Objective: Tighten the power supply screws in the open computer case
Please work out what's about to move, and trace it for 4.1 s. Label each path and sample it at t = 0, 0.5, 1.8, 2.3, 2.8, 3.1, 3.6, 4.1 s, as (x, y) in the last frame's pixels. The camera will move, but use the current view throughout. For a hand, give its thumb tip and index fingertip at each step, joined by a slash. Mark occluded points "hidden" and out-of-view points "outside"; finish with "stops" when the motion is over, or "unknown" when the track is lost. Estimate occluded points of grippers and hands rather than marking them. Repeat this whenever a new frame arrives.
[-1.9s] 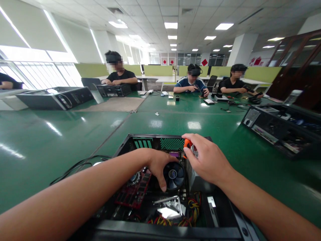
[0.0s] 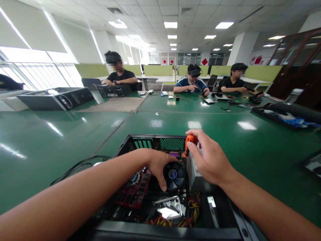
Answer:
orange and black screwdriver: (189, 144) (180, 164) (184, 154) (187, 147) stops
right hand: (190, 146)/(185, 138) (183, 166)/(175, 157) (189, 156)/(179, 147) (190, 148)/(181, 140) (183, 150)/(180, 142) (183, 150)/(181, 141) stops

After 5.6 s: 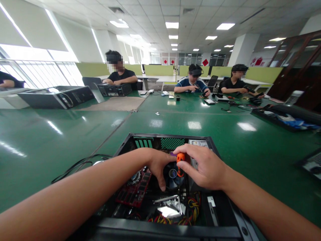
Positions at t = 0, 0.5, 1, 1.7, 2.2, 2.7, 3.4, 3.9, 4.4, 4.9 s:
orange and black screwdriver: (181, 163) (182, 165) (180, 164) (191, 145) (190, 145) (189, 146) (188, 146) (182, 163) stops
right hand: (182, 166)/(175, 156) (185, 168)/(176, 162) (185, 165)/(172, 154) (193, 147)/(186, 136) (187, 148)/(185, 138) (186, 148)/(186, 140) (185, 149)/(184, 139) (186, 163)/(174, 154) (185, 166)/(173, 155) (185, 166)/(172, 156)

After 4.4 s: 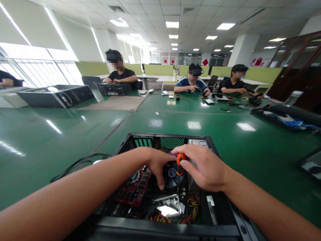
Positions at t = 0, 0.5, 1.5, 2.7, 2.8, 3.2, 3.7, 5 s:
orange and black screwdriver: (181, 163) (180, 163) (182, 166) (192, 144) (191, 144) (187, 147) stops
left hand: (161, 192)/(181, 162) (161, 192)/(181, 160) (161, 193)/(177, 171) (161, 194)/(179, 160) (162, 193)/(179, 160) (162, 193)/(179, 159) (162, 193)/(178, 161) (161, 193)/(178, 163)
right hand: (184, 165)/(172, 155) (184, 165)/(172, 155) (180, 172)/(173, 162) (189, 145)/(187, 135) (188, 146)/(186, 136) (183, 150)/(181, 140) (183, 151)/(181, 141) (184, 147)/(183, 138)

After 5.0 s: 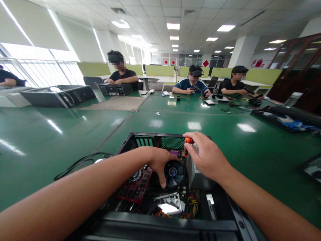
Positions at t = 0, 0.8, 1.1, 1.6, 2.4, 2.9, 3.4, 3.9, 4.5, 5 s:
orange and black screwdriver: (187, 145) (187, 146) (187, 145) (183, 161) (182, 164) (182, 163) (185, 152) (189, 145) stops
left hand: (162, 190)/(179, 162) (163, 190)/(179, 162) (163, 190)/(178, 163) (163, 190)/(181, 163) (164, 190)/(177, 170) (163, 190)/(181, 162) (163, 190)/(180, 162) stops
right hand: (185, 146)/(184, 137) (184, 147)/(184, 139) (184, 146)/(182, 137) (185, 160)/(178, 156) (178, 170)/(177, 162) (184, 165)/(173, 153) (189, 154)/(179, 143) (186, 146)/(185, 137) unknown

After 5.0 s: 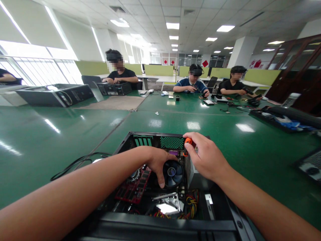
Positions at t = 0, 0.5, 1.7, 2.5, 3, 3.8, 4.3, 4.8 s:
orange and black screwdriver: (188, 144) (187, 145) (186, 143) (185, 147) (184, 150) (185, 154) (186, 161) (183, 161)
right hand: (184, 146)/(183, 137) (184, 147)/(184, 138) (183, 146)/(182, 136) (188, 150)/(180, 143) (186, 155)/(178, 146) (188, 157)/(178, 148) (190, 165)/(180, 155) (188, 166)/(177, 158)

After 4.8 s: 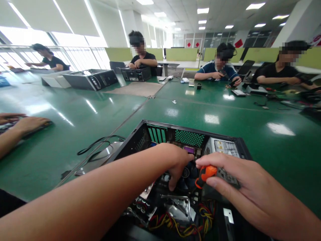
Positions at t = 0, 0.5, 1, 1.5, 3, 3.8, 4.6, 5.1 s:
orange and black screwdriver: (205, 175) (203, 176) (204, 178) (204, 180) (215, 156) (213, 151) (212, 177) (212, 181)
left hand: (172, 189)/(195, 168) (170, 189)/(194, 169) (171, 186)/(194, 164) (171, 189)/(194, 166) (170, 190)/(194, 157) (170, 190)/(194, 155) (172, 190)/(195, 165) (172, 189)/(195, 163)
right hand: (214, 184)/(198, 169) (209, 185)/(195, 170) (209, 187)/(197, 173) (209, 188)/(199, 172) (218, 161)/(212, 150) (222, 156)/(210, 139) (223, 184)/(203, 170) (215, 193)/(205, 179)

